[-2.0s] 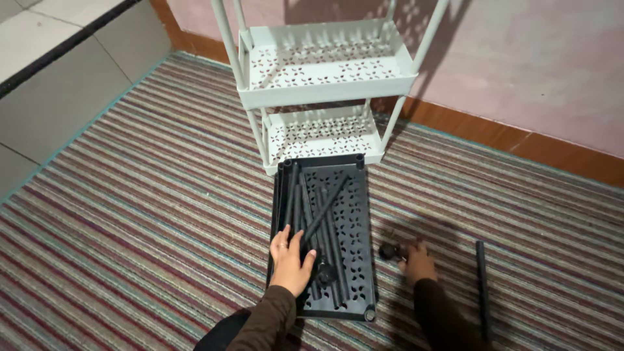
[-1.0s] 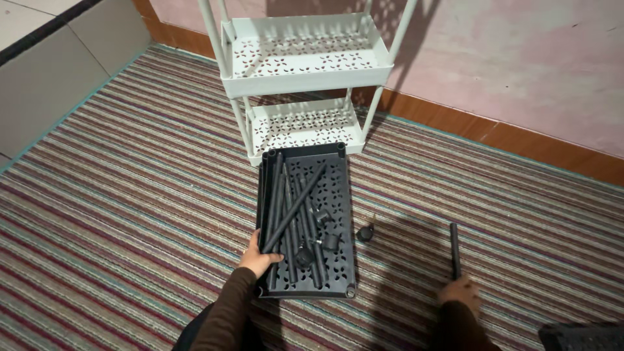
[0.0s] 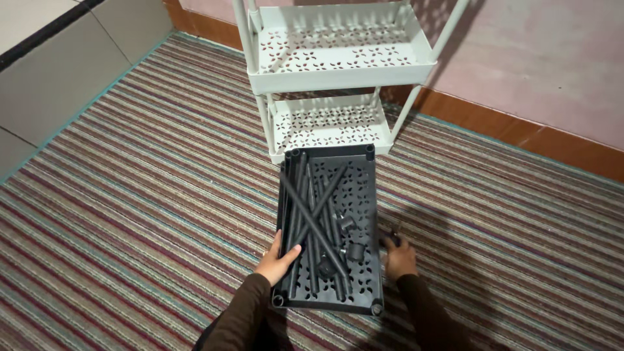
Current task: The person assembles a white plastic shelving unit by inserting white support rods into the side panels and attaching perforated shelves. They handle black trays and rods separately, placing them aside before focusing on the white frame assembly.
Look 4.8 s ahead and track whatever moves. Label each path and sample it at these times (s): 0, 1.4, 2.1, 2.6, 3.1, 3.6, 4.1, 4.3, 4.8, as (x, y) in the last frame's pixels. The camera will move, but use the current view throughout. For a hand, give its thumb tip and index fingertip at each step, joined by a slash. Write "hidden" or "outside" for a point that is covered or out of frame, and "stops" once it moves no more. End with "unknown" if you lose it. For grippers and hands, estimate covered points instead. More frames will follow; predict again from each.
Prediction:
stack of black perforated trays: (328, 229) (368, 235) (452, 215) (465, 207) (483, 203) (487, 188) stops
white plastic shelving rack: (337, 49) (337, 49) (337, 49) (337, 49) (337, 49) (330, 52) outside (257, 28) (193, 170)
white perforated tray: (330, 125) (330, 125) (330, 125) (330, 125) (330, 125) (330, 131) (356, 207) (377, 255) (411, 264)
white support rod: (265, 125) (265, 125) (265, 125) (265, 125) (265, 125) (254, 126) (278, 220) (275, 277) (257, 333)
white support rod: (404, 114) (404, 114) (404, 114) (404, 114) (404, 114) (401, 111) (445, 122) (439, 131) (371, 143)
white support rod: (272, 104) (272, 104) (272, 104) (272, 104) (274, 134) (277, 166) (279, 199) (277, 242) (279, 317)
white support rod: (376, 95) (376, 95) hidden hidden hidden hidden (413, 115) (410, 141) (373, 189)
left hand: (298, 248)/(278, 232) (345, 252)/(321, 236) (431, 223)/(401, 207) (446, 207)/(415, 199) (345, 102)/(350, 73) (332, 104)/(327, 85) (344, 114)/(329, 88) (332, 138)/(308, 111) (270, 200)/(242, 190)
right hand: (385, 254)/(384, 234) (417, 254)/(405, 241) (506, 234)/(491, 220) (516, 225)/(496, 229) (536, 198)/(550, 177) (443, 180)/(455, 151) (410, 175)/(465, 139) (452, 176)/(465, 164) (405, 161)/(416, 158)

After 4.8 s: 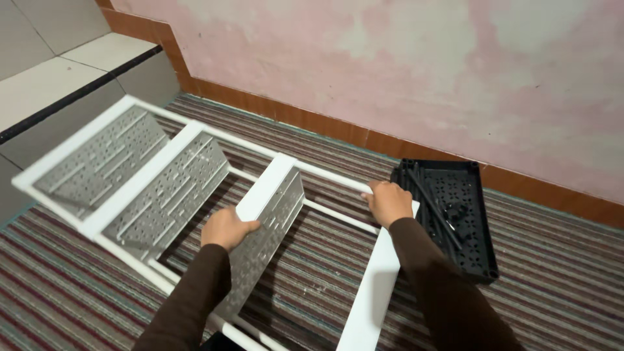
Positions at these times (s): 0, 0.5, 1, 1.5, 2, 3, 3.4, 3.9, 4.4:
white plastic shelving rack: (200, 200) (190, 209) (181, 220) (185, 206) (188, 203) (182, 207) (198, 195) (188, 161) (185, 172)
white perforated tray: (378, 283) (360, 295) (355, 288) (352, 231) (353, 235) (349, 244) (347, 266) (380, 254) (326, 277)
white support rod: (244, 338) (265, 340) (248, 328) (267, 281) (260, 280) (263, 294) (248, 311) (284, 291) (343, 249)
white support rod: (339, 180) (330, 194) (325, 194) (316, 164) (317, 165) (313, 169) (325, 184) (347, 166) (375, 177)
white support rod: (265, 339) (270, 327) (274, 315) (278, 303) (273, 304) (269, 310) (275, 310) (283, 309) (233, 232)
white support rod: (341, 216) (326, 225) (319, 226) (314, 201) (316, 202) (311, 206) (320, 217) (332, 199) (312, 183)
left hand: (258, 225)/(236, 218) (260, 231)/(241, 226) (308, 341)/(288, 349) (312, 280)/(299, 289) (311, 282)/(299, 290) (225, 252)/(204, 274) (199, 257)/(201, 260) (200, 257)/(192, 251) (270, 280)/(229, 281)
right hand: (363, 194)/(372, 192) (365, 222)/(363, 199) (327, 297)/(324, 273) (321, 309)/(324, 293) (320, 311)/(321, 297) (293, 311)/(308, 315) (285, 341)/(282, 327) (346, 327)/(346, 318) (341, 317)/(342, 312)

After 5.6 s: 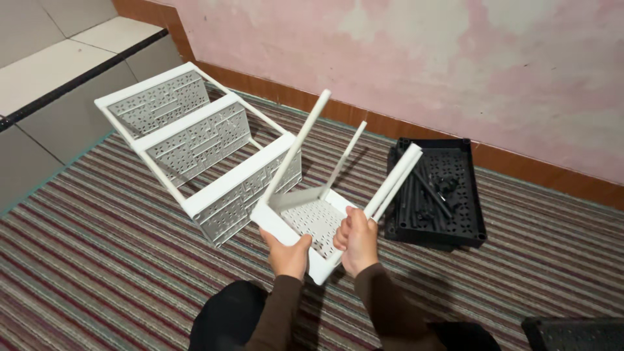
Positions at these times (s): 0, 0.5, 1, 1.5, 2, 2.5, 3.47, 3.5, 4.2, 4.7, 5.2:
white perforated tray: (310, 226) (289, 218) (292, 190) (284, 195) (278, 204) (285, 205) (286, 203) (286, 204) (273, 195) (264, 196) (276, 205)
white support rod: (375, 203) (419, 183) (356, 239) (358, 299) stops
white support rod: (392, 190) (374, 234) (370, 244) (349, 250) (362, 282) (371, 283) (362, 285) (363, 287) (352, 281) (346, 273) (350, 261)
white support rod: (296, 145) (304, 129) (350, 103) (346, 122) (338, 131) (341, 128) (355, 135) (354, 136) (342, 128) (332, 140) (357, 163)
white support rod: (343, 159) (349, 176) (352, 183) (337, 198) (349, 206) (357, 209) (355, 212) (356, 212) (351, 203) (325, 206) (322, 213)
left hand: (308, 237)/(260, 223) (272, 216)/(243, 198) (286, 171)/(255, 144) (285, 170)/(261, 152) (264, 185)/(247, 158) (268, 184)/(252, 158) (273, 185)/(262, 152) (272, 184)/(262, 151) (254, 180)/(247, 146) (254, 184)/(244, 152) (280, 204)/(265, 164)
right hand: (348, 208)/(355, 228) (405, 168)/(404, 190) (362, 259)/(362, 259) (361, 284)/(363, 270) (324, 282)/(338, 285) (331, 282)/(342, 279) (326, 287)/(343, 294) (325, 286)/(342, 295) (316, 274)/(334, 284) (320, 279)/(329, 273) (303, 167)/(320, 156)

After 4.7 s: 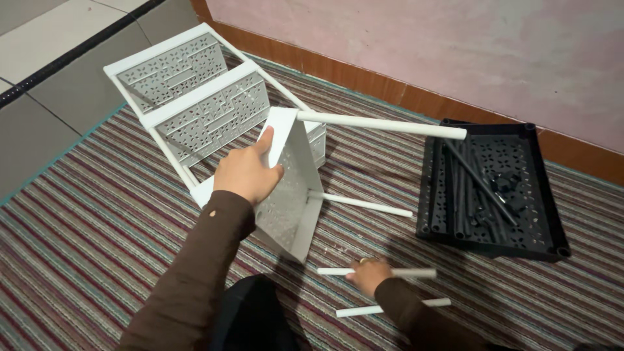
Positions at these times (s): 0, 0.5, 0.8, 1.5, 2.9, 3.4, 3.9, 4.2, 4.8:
white perforated tray: (290, 187) (304, 200) (308, 202) (307, 205) (278, 222) (269, 215) (269, 211) (266, 210) (266, 217)
white support rod: (382, 124) (414, 157) (420, 168) (419, 161) (381, 251) stops
white support rod: (363, 204) (361, 214) (367, 223) (373, 226) (379, 226) (385, 225) (370, 223) (383, 225) (379, 232)
left hand: (279, 172)/(268, 131) (309, 199)/(294, 149) (312, 195)/(300, 149) (308, 189)/(296, 144) (262, 231)/(254, 169) (244, 221)/(234, 165) (245, 222)/(241, 160) (236, 218)/(227, 163) (224, 230)/(222, 173)
right hand: (347, 277)/(357, 269) (339, 154)/(361, 141) (339, 144)/(365, 158) (342, 149)/(371, 150) (355, 236)/(358, 234) (348, 220)/(363, 217) (347, 218)/(359, 234) (345, 219)/(363, 221) (361, 223)/(372, 245)

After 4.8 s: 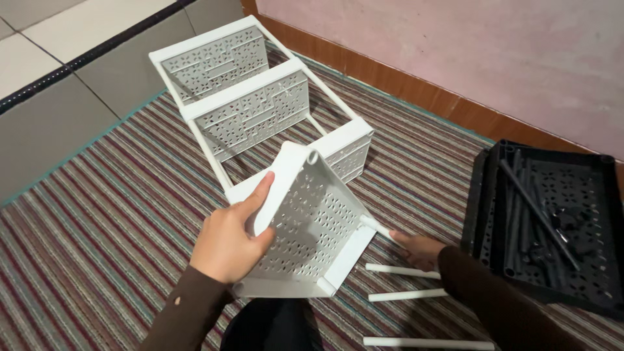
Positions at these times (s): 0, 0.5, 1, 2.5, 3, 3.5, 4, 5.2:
white perforated tray: (310, 224) (309, 237) (312, 230) (315, 211) (322, 215) (320, 210) (293, 183) (360, 237)
white support rod: (414, 246) (433, 248) (436, 251) (403, 265) (434, 262) (425, 262) (435, 263) hidden
left hand: (266, 234)/(269, 174) (275, 249)/(276, 182) (275, 241)/(272, 180) (293, 196)/(304, 143) (298, 199)/(303, 148) (302, 201)/(307, 146) (251, 177)/(239, 124) (333, 282)/(305, 273)
right hand: (395, 234)/(405, 258) (393, 238)/(414, 235) (400, 236)/(413, 241) (401, 247)/(402, 269) (407, 252)/(415, 257) (404, 250)/(404, 252) (424, 261)/(412, 251) (430, 299)/(420, 288)

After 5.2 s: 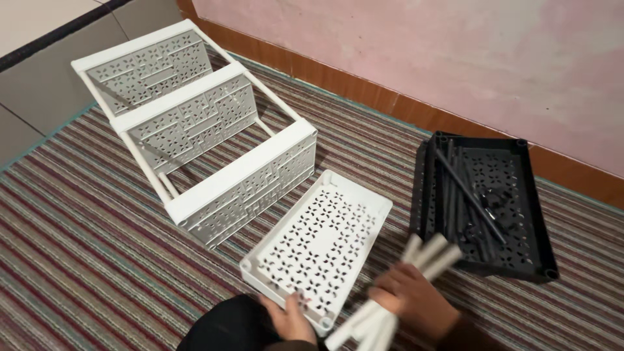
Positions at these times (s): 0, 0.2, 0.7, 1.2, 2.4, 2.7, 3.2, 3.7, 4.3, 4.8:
white plastic shelving rack: (190, 119) (190, 119) (190, 119) (190, 119) (190, 119) (190, 119) (183, 124) (198, 166) (208, 121) (237, 129)
white perforated tray: (318, 248) (339, 244) (350, 248) (348, 232) (369, 185) (369, 185) (361, 184) (382, 188) stops
bundle of white rods: (395, 295) (360, 250) (361, 257) (359, 246) (371, 201) (371, 201) (363, 199) (380, 204) stops
left hand: (294, 297)/(265, 290) (325, 298)/(305, 290) (324, 307)/(330, 306) (330, 292)/(338, 291) (319, 197)/(313, 195) (271, 187)/(249, 155) (244, 198)/(224, 173) (269, 222)/(254, 203) (174, 188)/(126, 180) (150, 171)/(152, 184)
right hand: (385, 306)/(375, 296) (354, 261)/(343, 262) (364, 277)/(345, 267) (351, 312)/(351, 285) (378, 239)/(374, 226) (374, 229)/(370, 220) (369, 239)/(366, 233) (276, 203)/(314, 211) (306, 225)/(305, 215) (341, 228)/(337, 215)

